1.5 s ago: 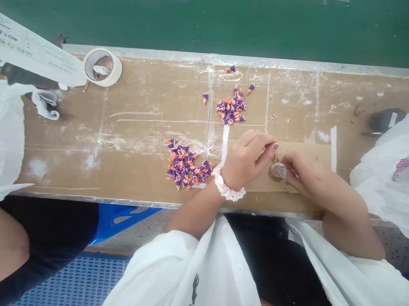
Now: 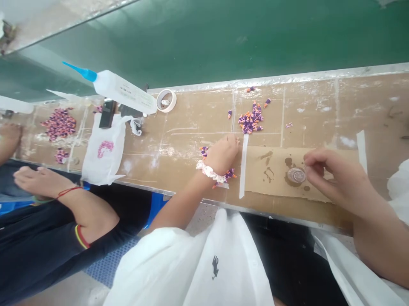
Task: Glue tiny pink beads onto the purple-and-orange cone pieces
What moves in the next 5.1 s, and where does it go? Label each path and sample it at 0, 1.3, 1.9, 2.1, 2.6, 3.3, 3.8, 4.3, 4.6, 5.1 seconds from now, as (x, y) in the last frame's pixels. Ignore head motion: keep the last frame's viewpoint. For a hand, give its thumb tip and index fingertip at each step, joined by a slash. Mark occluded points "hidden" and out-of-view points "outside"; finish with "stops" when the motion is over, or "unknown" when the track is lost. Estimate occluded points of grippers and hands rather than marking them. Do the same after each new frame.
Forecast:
purple-and-orange cone piece: hidden (307, 164) (308, 165) (308, 165) (261, 131) hidden hidden hidden hidden hidden
left hand: (234, 144)/(236, 149) (316, 159)/(304, 164) (312, 161)/(303, 167) (311, 162)/(304, 167) (264, 126)/(260, 132) (261, 132)/(259, 125) (263, 134)/(262, 128) (275, 143)/(277, 141) stops
right hand: (309, 171)/(308, 171) (314, 174)/(320, 181) (314, 175)/(323, 181) (311, 173)/(322, 180) (309, 141)/(310, 142) (295, 126)/(292, 131) (297, 127)/(296, 132) (305, 128)/(300, 130) (298, 128)/(294, 133) (300, 127)/(298, 131)

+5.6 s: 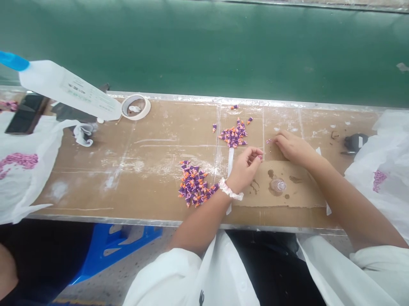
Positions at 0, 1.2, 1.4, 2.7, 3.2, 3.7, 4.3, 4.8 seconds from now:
right hand: (278, 144)/(273, 146) (270, 164)/(272, 168) (269, 169)/(267, 174) unknown

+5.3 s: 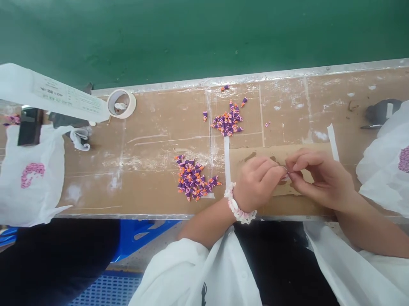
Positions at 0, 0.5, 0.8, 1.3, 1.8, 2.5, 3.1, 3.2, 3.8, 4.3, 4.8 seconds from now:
purple-and-orange cone piece: hidden hidden hidden hidden hidden (278, 164) (284, 171) (284, 171) (285, 170) (281, 169) (238, 131)
left hand: (286, 174)/(286, 177) (231, 163)/(231, 156) (198, 173)/(198, 175) (195, 168)/(200, 171) (206, 158)/(204, 163) (281, 158)/(275, 161) (285, 164)/(280, 168) (285, 165)/(280, 168) (287, 167)/(280, 168) (286, 166)/(279, 167) (241, 131)/(234, 122)
right hand: (292, 176)/(299, 178) (304, 170)/(318, 168) (302, 169)/(311, 165) (291, 172)/(294, 173) (288, 173)/(290, 174) (294, 171)/(309, 176) (290, 177)/(300, 184) (291, 176)/(300, 184) (290, 177)/(297, 186) (288, 175)/(294, 184) (283, 138)/(276, 134)

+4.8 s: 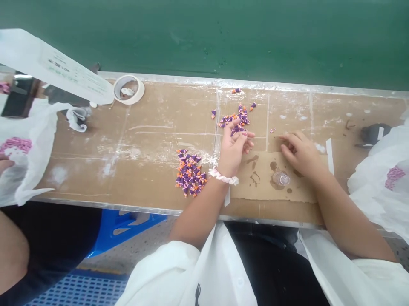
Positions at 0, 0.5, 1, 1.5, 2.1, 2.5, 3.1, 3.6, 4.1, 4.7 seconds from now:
tiny pink bead: hidden hidden hidden (283, 162) (289, 171) (290, 173) (289, 172) hidden hidden hidden
left hand: (247, 133)/(241, 124) (251, 141)/(251, 138) (259, 145)/(258, 143) (283, 164)/(283, 167) (291, 172)/(284, 175) (289, 174)/(287, 178) (287, 174)/(287, 176) (278, 163)/(279, 165) (269, 160)/(269, 162) (195, 161)/(196, 163)
right hand: (284, 146)/(277, 141) (275, 134)/(271, 138) (279, 134)/(278, 138) (286, 163)/(287, 167) (288, 175)/(292, 174) (290, 177)/(303, 185) (294, 178)/(302, 184) (289, 178)/(290, 180) (292, 180)/(295, 184) (298, 183)/(302, 188)

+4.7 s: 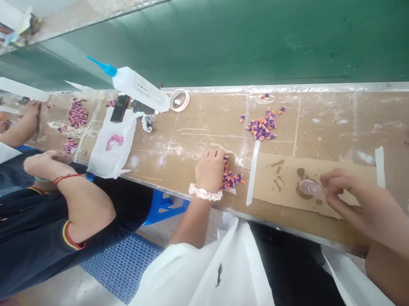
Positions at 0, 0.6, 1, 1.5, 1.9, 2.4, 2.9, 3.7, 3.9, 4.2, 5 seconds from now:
purple-and-orange cone piece: hidden (295, 164) (301, 164) (291, 158) (288, 152) (296, 157) (310, 168) (317, 182) (317, 183) (315, 184) hidden
tiny pink bead: hidden hidden (346, 173) (340, 171) (341, 171) (337, 172) (330, 173) (321, 183) (321, 184) (319, 184) hidden
left hand: (223, 160)/(224, 162) (289, 167)/(292, 166) (303, 164)/(311, 161) (294, 158)/(301, 151) (292, 154)/(298, 148) (304, 156)/(300, 143) (313, 165)/(303, 168) (319, 179)/(308, 176) (322, 183)/(306, 178) (320, 182)/(305, 178) (280, 143)/(276, 138)
right hand: (329, 193)/(334, 200) (335, 188)/(349, 197) (346, 177)/(365, 183) (340, 176)/(360, 182) (342, 177)/(361, 184) (337, 177)/(354, 183) (329, 178)/(345, 182) (321, 189)/(329, 187) (321, 190)/(328, 188) (319, 190)/(323, 189) (313, 147)/(306, 144)

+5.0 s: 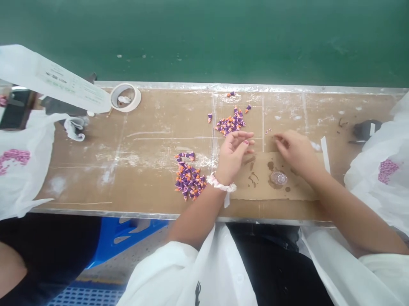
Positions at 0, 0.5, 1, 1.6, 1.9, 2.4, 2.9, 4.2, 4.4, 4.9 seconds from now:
tiny pink bead: hidden hidden (275, 152) (284, 170) (285, 171) (285, 170) (287, 173) hidden hidden (285, 172)
left hand: (250, 141)/(246, 137) (257, 148)/(256, 145) (275, 156)/(273, 156) (286, 172)/(282, 174) (287, 174)/(282, 173) (287, 173)/(281, 173) (288, 174)/(285, 175) (282, 178)/(293, 175) (282, 179)/(289, 178) (286, 175)/(280, 175)
right hand: (278, 142)/(272, 139) (277, 135)/(272, 138) (277, 151)/(278, 154) (285, 175)/(285, 173) (286, 175)/(299, 179) (287, 175)/(301, 185) (289, 177)/(305, 187) (285, 173)/(300, 173) (285, 173)/(299, 175) (287, 175)/(296, 170)

